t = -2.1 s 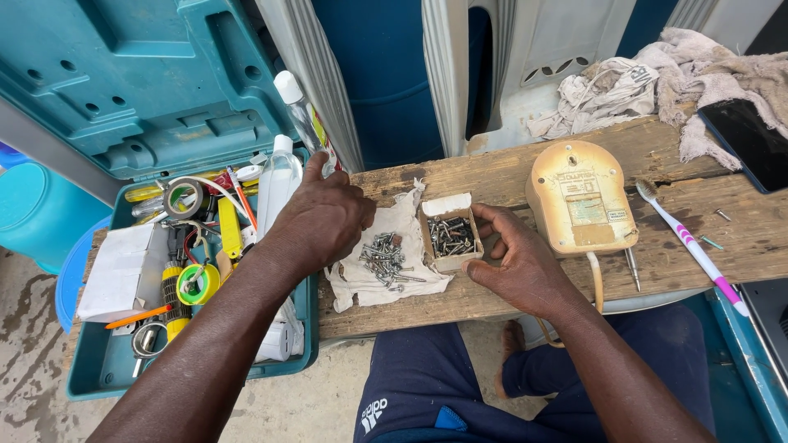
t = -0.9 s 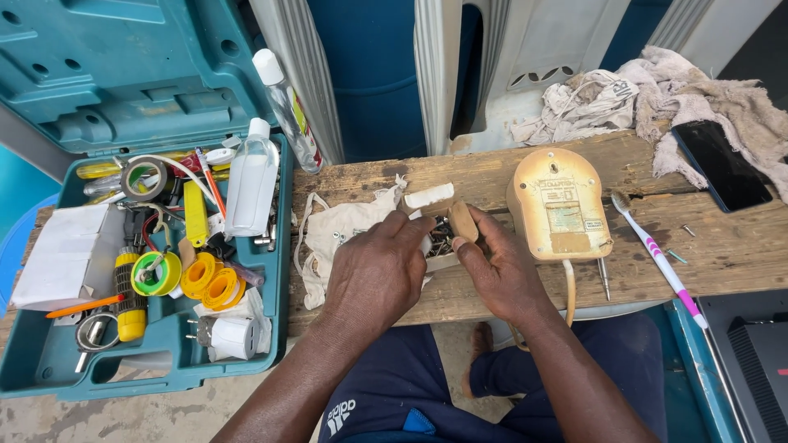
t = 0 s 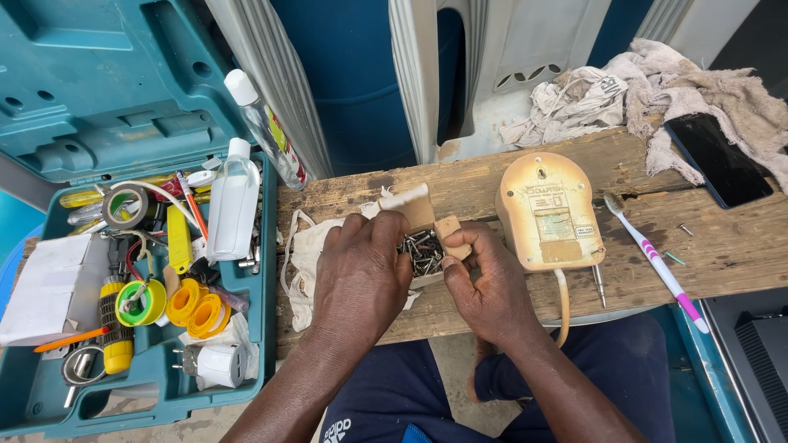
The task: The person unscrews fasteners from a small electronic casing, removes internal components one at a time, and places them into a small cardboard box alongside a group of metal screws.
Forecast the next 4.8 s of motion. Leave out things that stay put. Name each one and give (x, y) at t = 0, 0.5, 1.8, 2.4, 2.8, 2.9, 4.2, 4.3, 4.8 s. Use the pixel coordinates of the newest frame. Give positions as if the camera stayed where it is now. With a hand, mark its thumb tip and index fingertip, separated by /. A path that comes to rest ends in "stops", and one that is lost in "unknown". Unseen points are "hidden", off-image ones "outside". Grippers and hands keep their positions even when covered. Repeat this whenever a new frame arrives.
left hand: (400, 261)/(404, 228) (426, 248)/(424, 245) (402, 241)/(409, 244) (407, 267)/(409, 258) (414, 252)/(419, 257) (416, 260)/(421, 265) (402, 243)/(405, 252) (402, 242)/(404, 252) (404, 242)/(395, 250)

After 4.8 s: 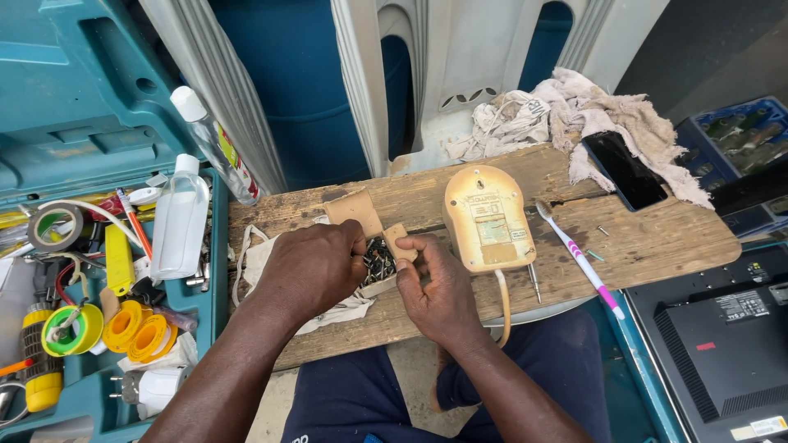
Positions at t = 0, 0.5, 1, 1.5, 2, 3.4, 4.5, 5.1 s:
small cardboard box of screws: (374, 256) (358, 258) stops
cream electronic casing with cord: (488, 218) (488, 218) (486, 208) (475, 205) stops
clear-handled screwdriver: (533, 279) (533, 279) (533, 279) (530, 251) (578, 208) (599, 214) (586, 216) (585, 222)
left hand: (358, 253)/(350, 261) (360, 246)/(362, 253) (491, 266)/(509, 238) (505, 264)/(511, 248) (509, 255)/(511, 258) (512, 257)/(511, 252) (483, 252)/(514, 243) (482, 259)/(515, 246)
right hand: (405, 259)/(400, 240) (442, 237)/(425, 223) (540, 222)/(526, 212) (521, 233)/(529, 197) (586, 213)/(568, 190) (601, 219)/(620, 149) (570, 204)/(587, 164) (582, 200)/(579, 141)

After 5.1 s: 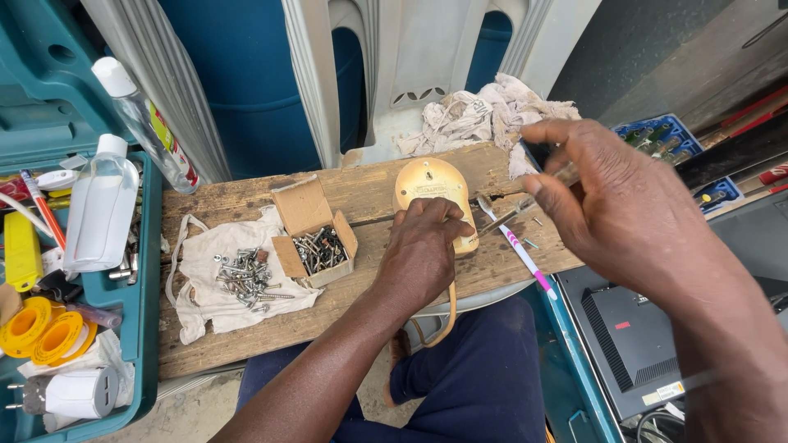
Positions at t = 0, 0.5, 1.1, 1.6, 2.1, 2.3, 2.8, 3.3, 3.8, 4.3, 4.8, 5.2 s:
clear-handled screwdriver: (532, 199) (532, 195) (532, 199) (523, 196) (525, 201) (522, 199) (523, 198) (524, 199) (526, 203) (530, 208) (525, 218) (509, 228)
left hand: (439, 248)/(470, 235) (445, 241)/(471, 234) (447, 239)/(473, 233) (450, 242)/(473, 234) (449, 246)/(475, 233) (448, 251)/(475, 233) (452, 240)/(475, 230) stops
right hand: (529, 183)/(526, 131) (503, 186)/(537, 138) (512, 183)/(533, 134) (511, 193)/(523, 140) (536, 196)/(531, 165) (509, 194)/(527, 143) (532, 195)/(512, 133) (519, 177)/(536, 145) (541, 209)/(516, 160) (536, 180)/(535, 162) (518, 225)/(538, 198) (556, 232)/(502, 207)

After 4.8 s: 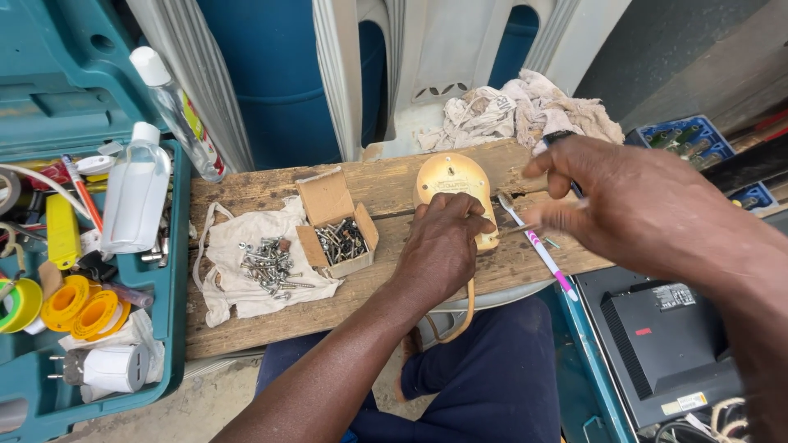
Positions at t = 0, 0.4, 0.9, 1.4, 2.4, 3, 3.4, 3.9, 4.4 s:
cream electronic casing with cord: (454, 193) (456, 196) (457, 194) (460, 196) (478, 202) (477, 204) (481, 201) (478, 199) (453, 193)
clear-handled screwdriver: (543, 212) (526, 222) (543, 214) (545, 206) (522, 190) (534, 181) (550, 171) (531, 162) (482, 164)
left hand: (467, 235)/(491, 231) (469, 234)/(492, 233) (467, 234)/(492, 229) (465, 236)/(495, 225) (479, 249)/(449, 195) (480, 251)/(449, 193) (481, 254)/(464, 208) (474, 251)/(483, 239) (468, 255)/(477, 243)
right hand: (536, 218)/(558, 192) (575, 228)/(519, 201) (581, 206)/(530, 200) (554, 199)/(545, 189) (521, 236)/(518, 219) (528, 232)/(522, 219) (551, 223)/(542, 207) (535, 197)/(531, 187) (491, 207)/(492, 196)

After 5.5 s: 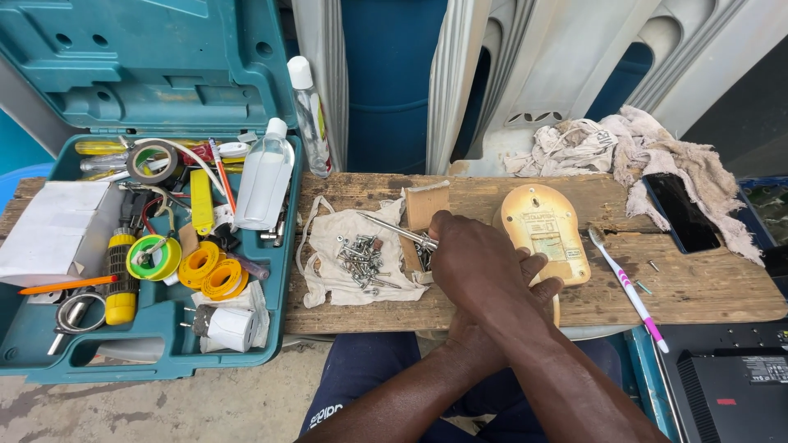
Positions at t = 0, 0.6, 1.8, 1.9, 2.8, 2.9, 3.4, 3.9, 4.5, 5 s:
cream electronic casing with cord: (543, 233) (540, 234) (539, 239) (539, 238) (531, 240) (528, 241) (534, 240) (536, 242) (546, 226) (534, 221)
clear-handled screwdriver: (401, 231) (406, 224) (432, 196) (427, 201) (320, 247) (302, 253) (314, 248) (304, 246) (622, 148) (576, 152)
left hand: (531, 315)/(534, 291) (548, 323)/(552, 283) (533, 319)/(539, 297) (531, 319)/(534, 303) (532, 314)/(548, 295) (526, 311)/(545, 294) (526, 318)/(549, 291) (523, 321)/(549, 295) (581, 280)/(563, 264) (589, 283)/(565, 242)
right hand: (463, 257)/(497, 228) (443, 251)/(429, 238) (443, 235)/(435, 225) (438, 237)/(433, 229) (368, 274)/(355, 274) (356, 274)/(342, 264) (362, 280)/(360, 255) (350, 274)/(348, 263) (596, 196)/(596, 197) (568, 202)/(568, 199)

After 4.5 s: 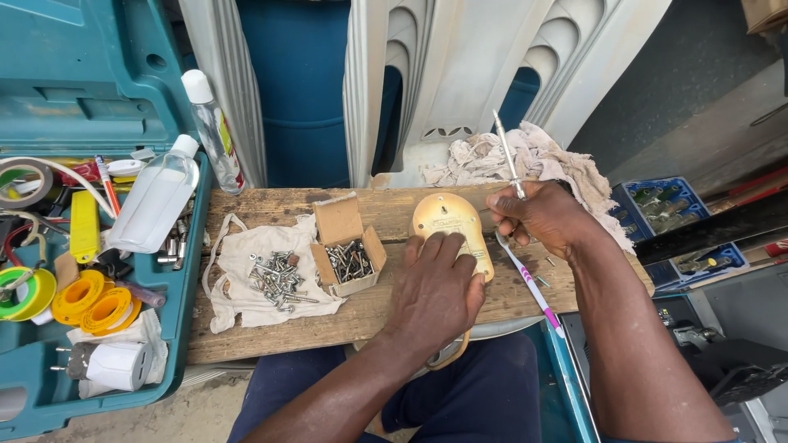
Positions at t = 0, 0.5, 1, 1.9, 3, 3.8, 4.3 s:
cream electronic casing with cord: (451, 231) (443, 228) (442, 229) (440, 229) (459, 259) stops
clear-handled screwdriver: (510, 160) (476, 164) (473, 182) (464, 192) (553, 180) (524, 173) (522, 167)
left hand: (482, 277)/(469, 264) (491, 280)/(472, 245) (488, 278)/(471, 246) (487, 278)/(470, 244) (463, 216)/(465, 219) stops
right hand: (493, 203)/(494, 203) (472, 209)/(473, 206) (474, 209)/(473, 203) (471, 208)/(473, 193) (568, 176)/(571, 141) (537, 155)/(535, 124) (533, 147)/(532, 115)

